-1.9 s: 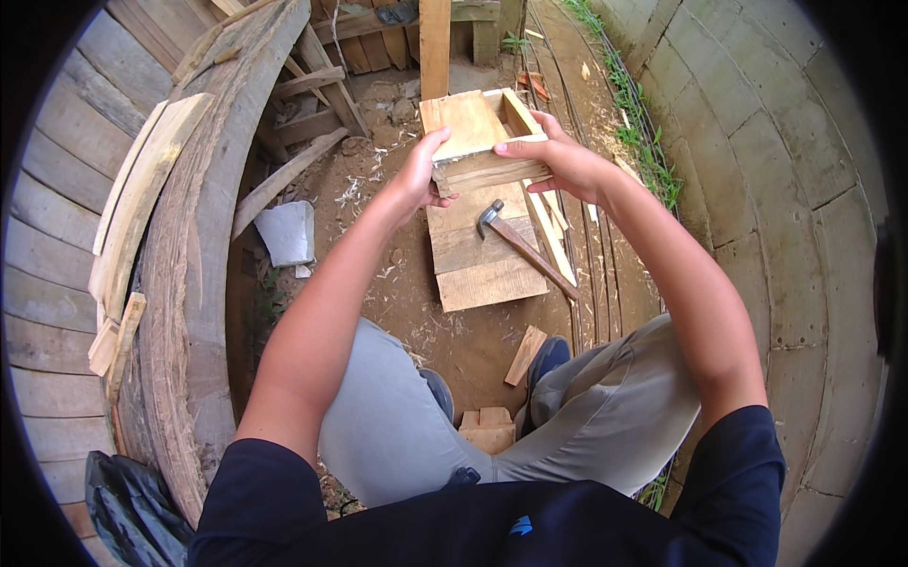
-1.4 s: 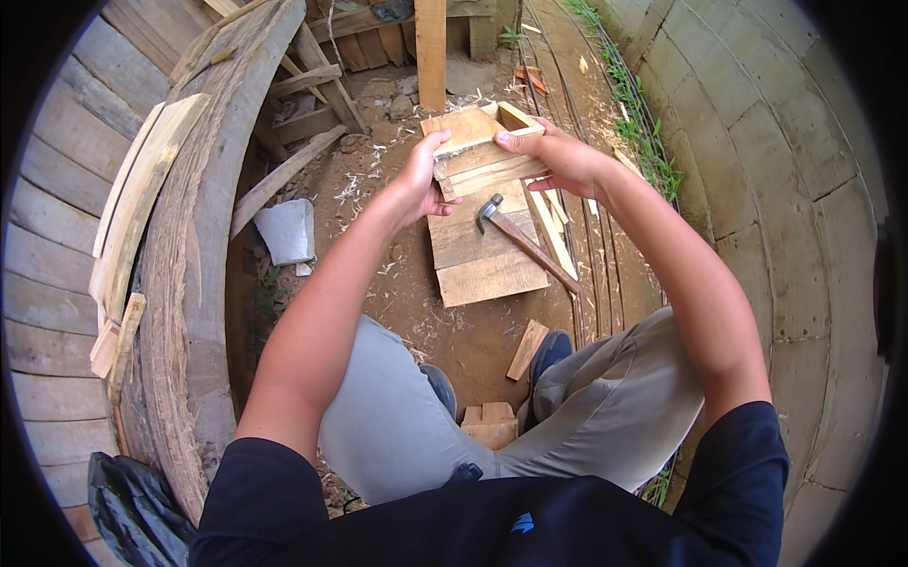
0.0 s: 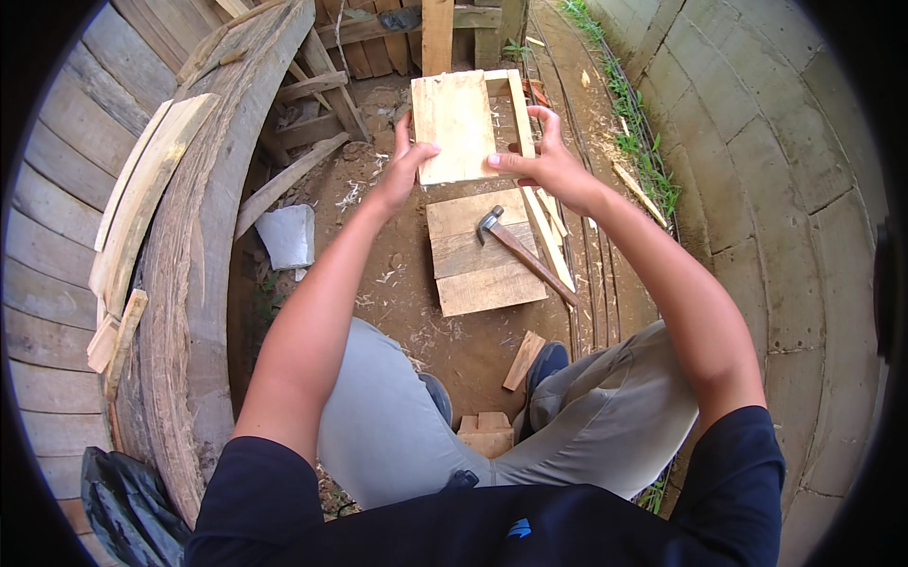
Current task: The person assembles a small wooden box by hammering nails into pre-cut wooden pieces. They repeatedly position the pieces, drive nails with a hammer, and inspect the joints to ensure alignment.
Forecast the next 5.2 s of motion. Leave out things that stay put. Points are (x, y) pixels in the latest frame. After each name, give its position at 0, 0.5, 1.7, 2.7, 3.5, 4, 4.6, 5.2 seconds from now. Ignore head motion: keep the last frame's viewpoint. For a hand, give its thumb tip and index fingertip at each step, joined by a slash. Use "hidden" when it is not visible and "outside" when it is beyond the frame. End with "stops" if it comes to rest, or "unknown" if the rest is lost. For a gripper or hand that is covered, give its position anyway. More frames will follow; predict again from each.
small wooden box: (471, 128) (503, 145) (486, 188) (452, 192) (453, 205) (449, 209) (458, 204) (468, 198)
short flat wood offcut: (524, 360) (524, 360) (524, 360) (524, 360) (519, 361) (516, 366) (517, 383) (517, 383)
metal nail: hidden hidden hidden hidden hidden hidden (510, 342) (544, 331)
left hand: (439, 146)/(413, 111) (465, 161)/(452, 102) (458, 166)/(449, 177) (423, 155)/(428, 171) (427, 152)/(430, 180) (429, 156)/(431, 183) (433, 157)/(435, 179) (444, 177)/(424, 184)
right hand: (487, 165)/(528, 114) (521, 163)/(544, 108) (514, 164)/(522, 176) (530, 344)/(528, 338) (529, 351)/(534, 331) (521, 354)/(520, 329) (532, 345)/(524, 339) (549, 335)/(550, 332)

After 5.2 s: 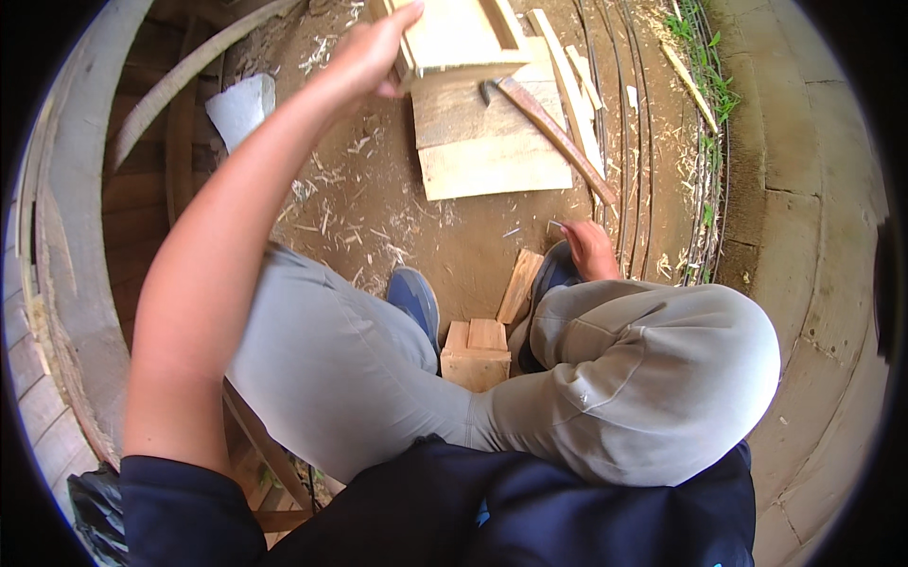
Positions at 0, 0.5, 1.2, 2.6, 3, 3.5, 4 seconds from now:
small wooden box: (454, 35) (435, 31) (428, 47) (487, 110) (487, 110) (487, 110) (492, 102)
claw hammer with wooden handle: (550, 132) (543, 123) (543, 120) (598, 85) (537, 55) (494, 48) (526, 31)
metal nail: (556, 224) hidden hidden (590, 31) (518, 18) outside outside
left hand: (417, 8)/(392, 26) (399, 14)/(397, 50) (393, 30)/(386, 61) (566, 43)/(569, 12) (515, 27)/(515, 13) outside outside
right hand: (562, 230)/(564, 226) (572, 158)/(596, 146) (569, 168)/(593, 150) (604, 40)/(617, 75) (523, 15)/(541, 32) (538, 97)/(576, 89) (537, 93)/(563, 93)

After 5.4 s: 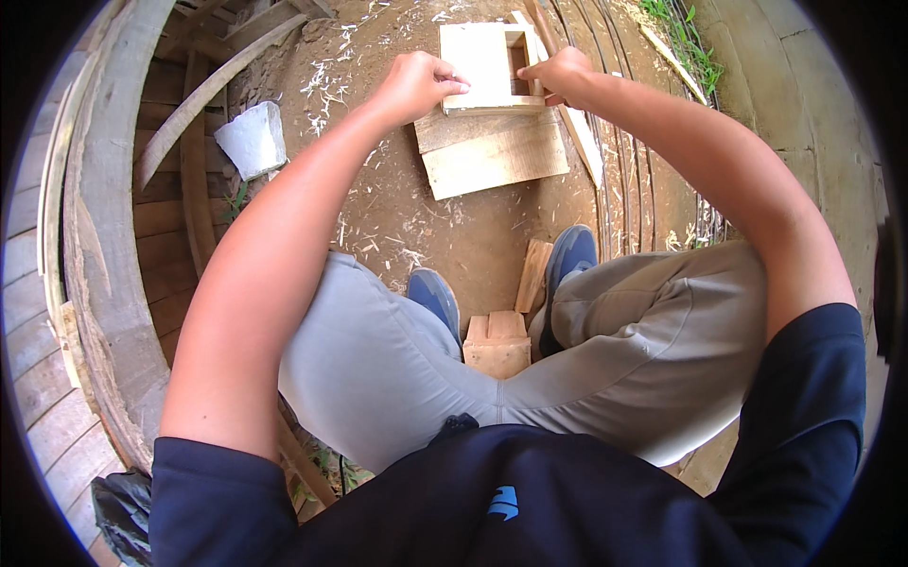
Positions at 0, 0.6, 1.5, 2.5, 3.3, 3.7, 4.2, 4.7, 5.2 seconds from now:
claw hammer with wooden handle: (543, 28) (507, 15) (398, 51) stops
left hand: (464, 89)/(460, 83) (467, 101)/(464, 96) (472, 99)/(464, 91) (467, 95)/(461, 87) (468, 111)/(466, 88) (476, 108)/(471, 90) (486, 114)/(476, 88) (479, 92)/(472, 85) (482, 92)/(472, 84)
right hand: (524, 72)/(544, 84) (487, 63)/(513, 59) (472, 88)/(474, 72) (467, 89)/(470, 70) (475, 86)/(479, 71) (477, 85)/(481, 68) (480, 87)/(478, 69) (478, 84)/(477, 68) (471, 94)/(479, 73)

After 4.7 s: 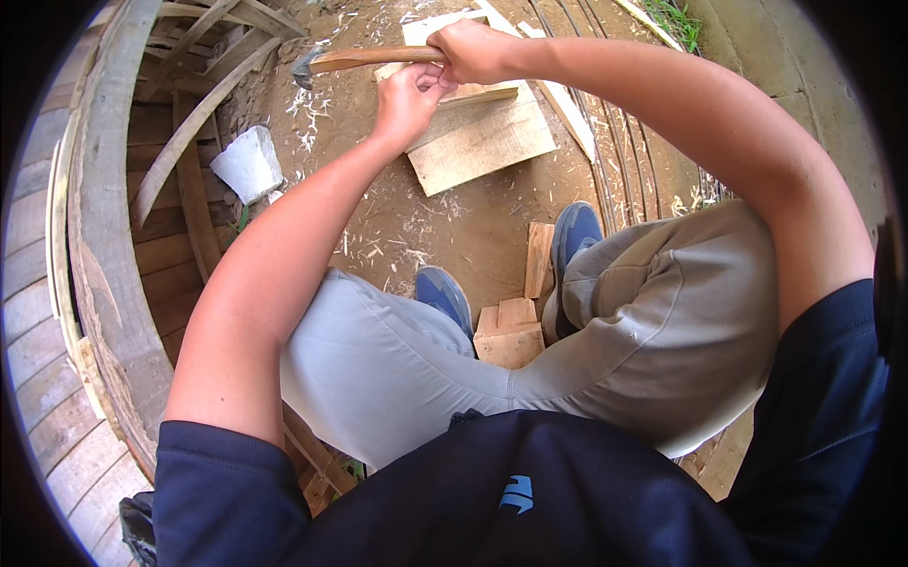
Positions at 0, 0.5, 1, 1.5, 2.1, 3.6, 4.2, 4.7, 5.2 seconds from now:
small wooden box: (461, 61) (459, 60) (459, 57) (475, 69) (495, 92) (462, 97) (467, 94) stops
claw hammer with wooden handle: (375, 57) (372, 57) (456, 5) (517, 11) (564, 49) (546, 38) (577, 48) (599, 52) (605, 47)
metal nail: hidden hidden (453, 83) (478, 97) (505, 120) (413, 81) (484, 59) (488, 61) (493, 63)
left hand: (452, 84)/(444, 79) (455, 84)/(444, 78) (455, 90)/(451, 85) (475, 99)/(472, 98) (503, 123)/(503, 121) (421, 81)/(411, 87) (484, 59)/(484, 58) (487, 62)/(486, 58) (490, 65)/(489, 60)
right hand: (450, 77)/(446, 62) (444, 88)/(449, 66) (487, 59)/(516, 39) (514, 69)/(534, 59) (546, 90)/(573, 91) (518, 118)/(544, 90) (531, 114)/(551, 98) (549, 107)/(571, 97) (553, 106)/(576, 98)

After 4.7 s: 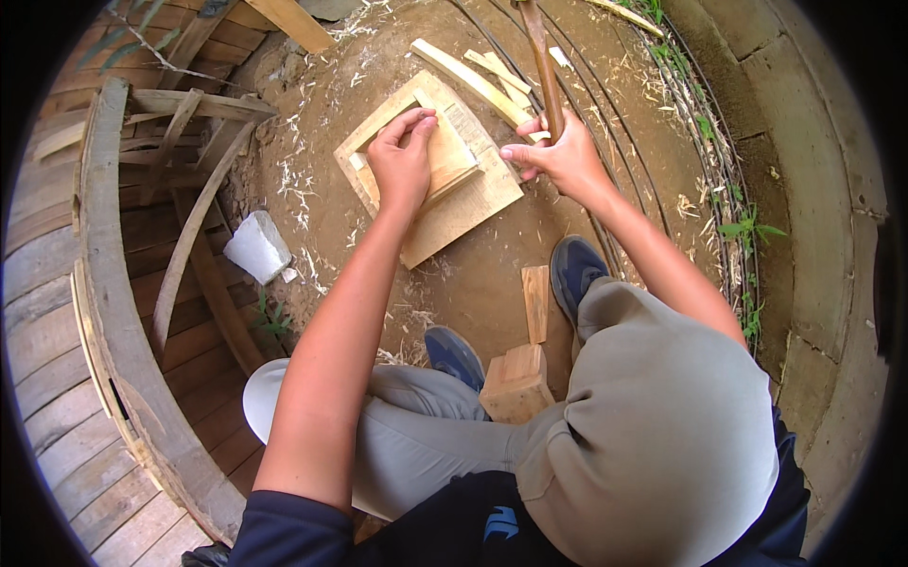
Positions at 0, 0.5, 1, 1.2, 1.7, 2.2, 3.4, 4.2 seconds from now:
claw hammer with wooden handle: (543, 68) (547, 62) (546, 56) (548, 55) (548, 52) (500, 83) (484, 101) (487, 108)
right hand: (503, 152)/(529, 129) (506, 151)/(533, 129) (513, 153)/(543, 130) (514, 149)/(544, 128) (543, 109)/(543, 115) (542, 138)/(548, 127) (539, 149)/(556, 136) (541, 152)/(559, 139)

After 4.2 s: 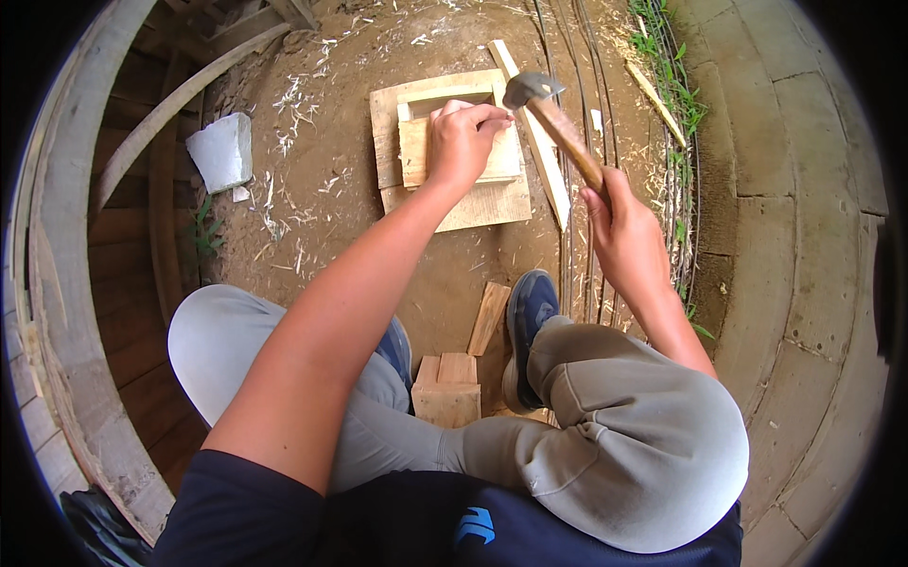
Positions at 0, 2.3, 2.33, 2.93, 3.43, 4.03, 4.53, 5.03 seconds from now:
claw hammer with wooden handle: (563, 135) (563, 145) (561, 152) (581, 136) (582, 125) (588, 125) (550, 144) (558, 153)

